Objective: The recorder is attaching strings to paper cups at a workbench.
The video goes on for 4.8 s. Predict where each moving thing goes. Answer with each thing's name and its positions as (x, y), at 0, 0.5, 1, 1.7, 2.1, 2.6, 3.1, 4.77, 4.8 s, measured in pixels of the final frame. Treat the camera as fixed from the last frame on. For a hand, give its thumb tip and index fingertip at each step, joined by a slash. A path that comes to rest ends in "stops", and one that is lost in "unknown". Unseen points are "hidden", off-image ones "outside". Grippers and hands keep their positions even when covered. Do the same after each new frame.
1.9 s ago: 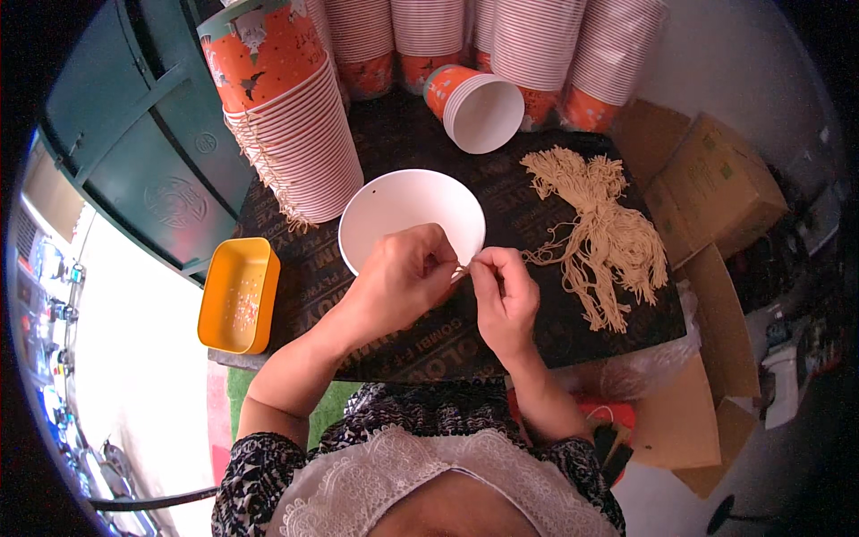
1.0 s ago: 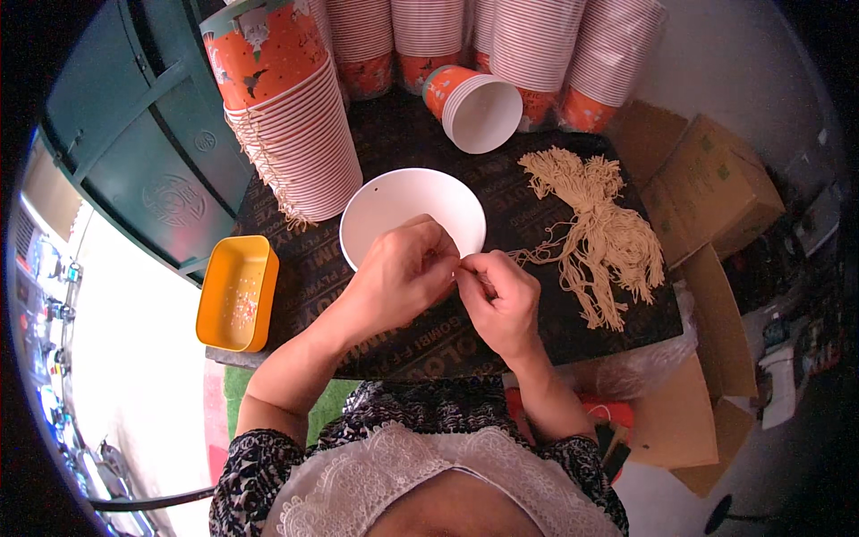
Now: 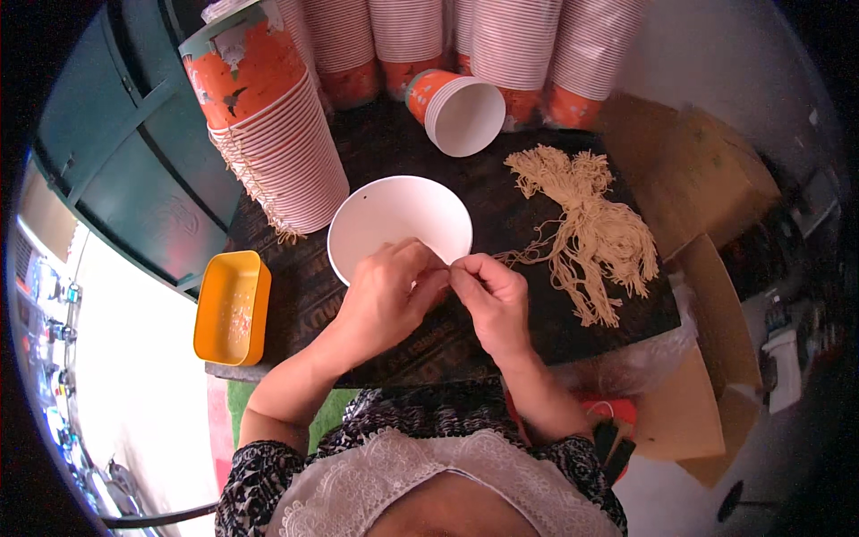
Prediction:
orange paper cup with white interior: (400, 228) (398, 231) (399, 231) (422, 294) (404, 270) (375, 230) (376, 245) stops
beige string: (448, 268) (462, 291) (453, 296) (489, 276) (459, 216) (464, 252) (471, 239) (449, 225) (449, 224)
left hand: (441, 282)/(435, 273) (421, 282)/(419, 278) (421, 280)/(414, 279) (344, 310)/(383, 284) (367, 342)/(374, 335) (419, 290)/(412, 277) (449, 342)/(447, 340) (367, 331)/(368, 338) (366, 330)/(366, 337)
right hand: (451, 273)/(446, 273) (483, 296)/(489, 293) (486, 301)/(485, 310) (480, 236)/(480, 252) (470, 218)/(478, 220) (497, 261)/(484, 284) (499, 247)/(491, 263) (414, 311)/(425, 317) (414, 308)/(425, 315)

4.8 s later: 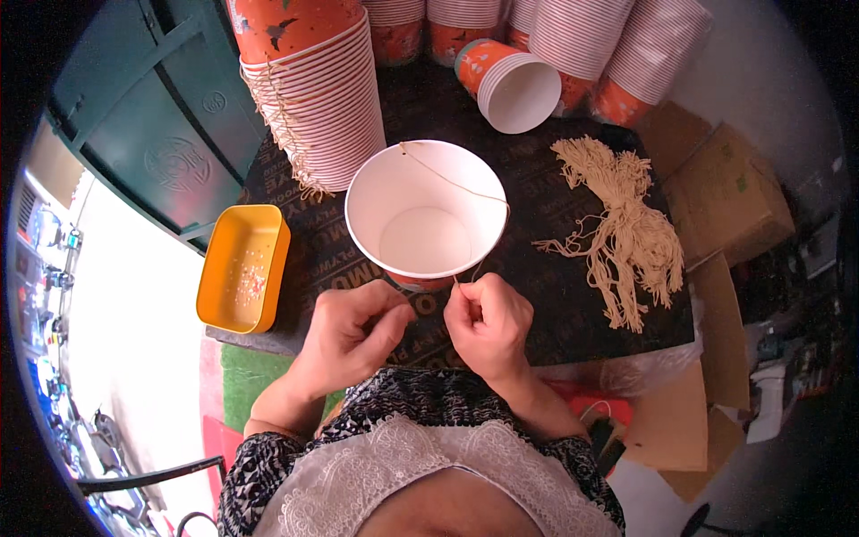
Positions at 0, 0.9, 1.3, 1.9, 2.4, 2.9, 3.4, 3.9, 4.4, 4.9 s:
orange paper cup with white interior: (425, 215) (421, 200) (427, 198) (431, 193) (430, 188) (426, 194) (430, 191) (432, 192) (425, 191) (420, 200)
beige string: (503, 204) (495, 193) (497, 196) (501, 255) (505, 227) (495, 255) (498, 215) (493, 225) (496, 225) (499, 210)
left hand: (401, 309)/(400, 317) (451, 273)/(446, 271) (464, 263)/(461, 271) (466, 261)/(465, 264) (476, 261)/(473, 267) (487, 266)/(484, 264) (482, 253)/(482, 249) (482, 254)/(480, 251) (481, 254)/(477, 253) (476, 273)/(473, 262)
right hand: (452, 289)/(465, 299) (468, 278)/(478, 278) (468, 285)/(473, 279) (528, 285)/(524, 284) (535, 265)/(527, 266) (515, 249)/(504, 253) (508, 261)/(506, 243) (494, 258)/(503, 253) (496, 266)/(504, 263) (496, 251)/(501, 244)

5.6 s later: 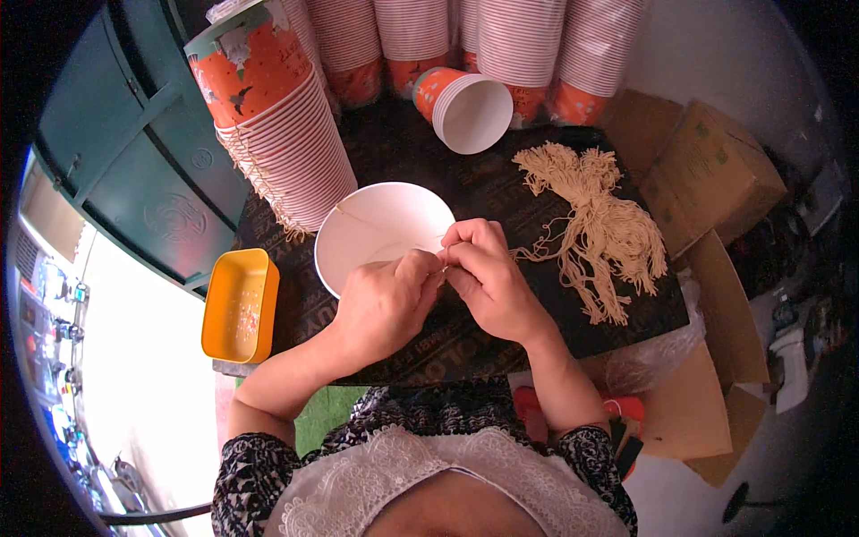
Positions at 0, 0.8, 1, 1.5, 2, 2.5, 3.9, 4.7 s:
orange paper cup with white interior: (384, 236) (383, 225) (378, 223) (380, 227) (383, 231) (382, 230) (398, 235) (428, 196)
beige string: (442, 258) (442, 251) (445, 244) (450, 238) (450, 248) (449, 251) (475, 249) hidden
left hand: (439, 279)/(427, 269) (420, 254)/(410, 254) (424, 248)/(416, 250) (426, 253)/(418, 251) (435, 285)/(427, 278) (435, 280)/(431, 271) (420, 280)/(419, 279) (363, 267)/(328, 237)
right hand: (451, 271)/(446, 259) (460, 291)/(462, 287) (462, 288)/(462, 279) (462, 276)/(463, 269) (462, 269)/(465, 264) (456, 274)/(455, 266) (473, 291)/(485, 287) (502, 250)/(502, 250)

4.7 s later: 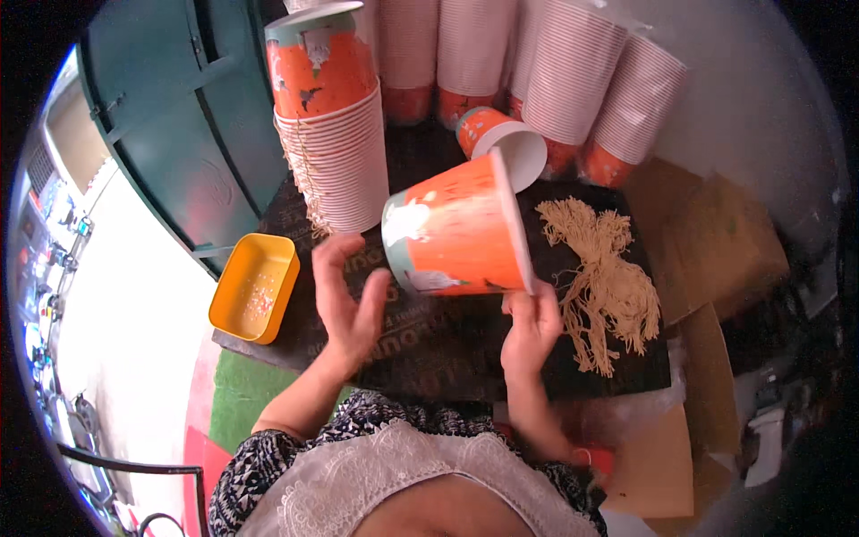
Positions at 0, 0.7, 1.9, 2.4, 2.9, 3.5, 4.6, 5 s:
orange paper cup with white interior: (459, 228) (172, 149) (319, 28) (316, 40) (323, 57) stops
beige string: hidden hidden hidden (309, 109) (307, 123) (297, 124) hidden hidden
orange paper cup with white interior: (518, 156) (518, 156) (518, 156) (518, 156) (518, 156) (518, 156) (510, 161) (499, 171)
left hand: (390, 279)/(366, 245) (137, 213)/(132, 210) (273, 0)/outside (280, 6)/(282, 4) (295, 23)/(290, 15) (288, 27)/(293, 19) (480, 156)/(475, 147) (462, 169)/(459, 159)
right hand: (515, 289)/(515, 289) (492, 306)/(481, 288) (508, 324)/(495, 324) (510, 324)/(498, 324) (510, 326)/(499, 326) (508, 326)/(497, 326) (486, 338)/(477, 335) (490, 336)/(481, 332)

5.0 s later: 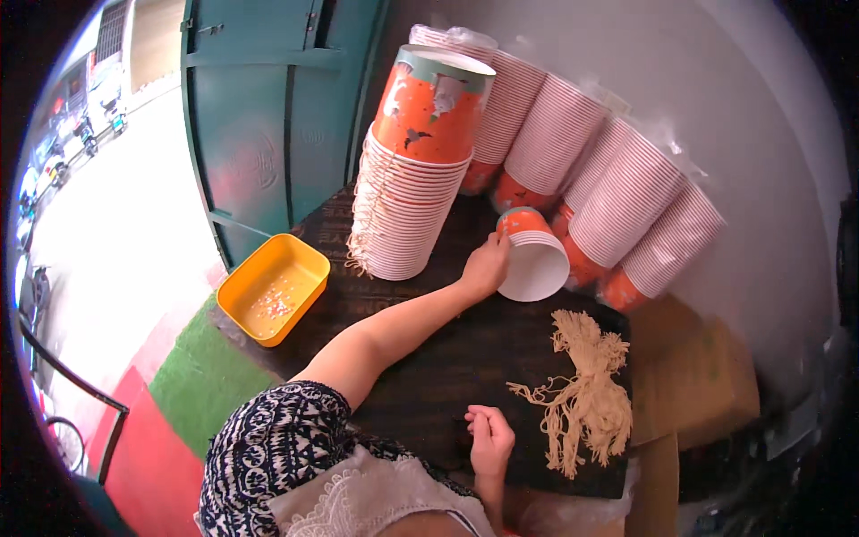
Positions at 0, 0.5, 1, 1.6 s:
orange paper cup with white interior: (533, 270) (546, 279) (547, 281) (530, 283)
left hand: (500, 256)/(501, 245) (483, 282)/(482, 269) (484, 303)/(486, 293) (494, 304)/(493, 272)
right hand: (477, 414)/(470, 408) (518, 379)/(517, 372) (572, 278)/(583, 256) (568, 271)/(568, 269)

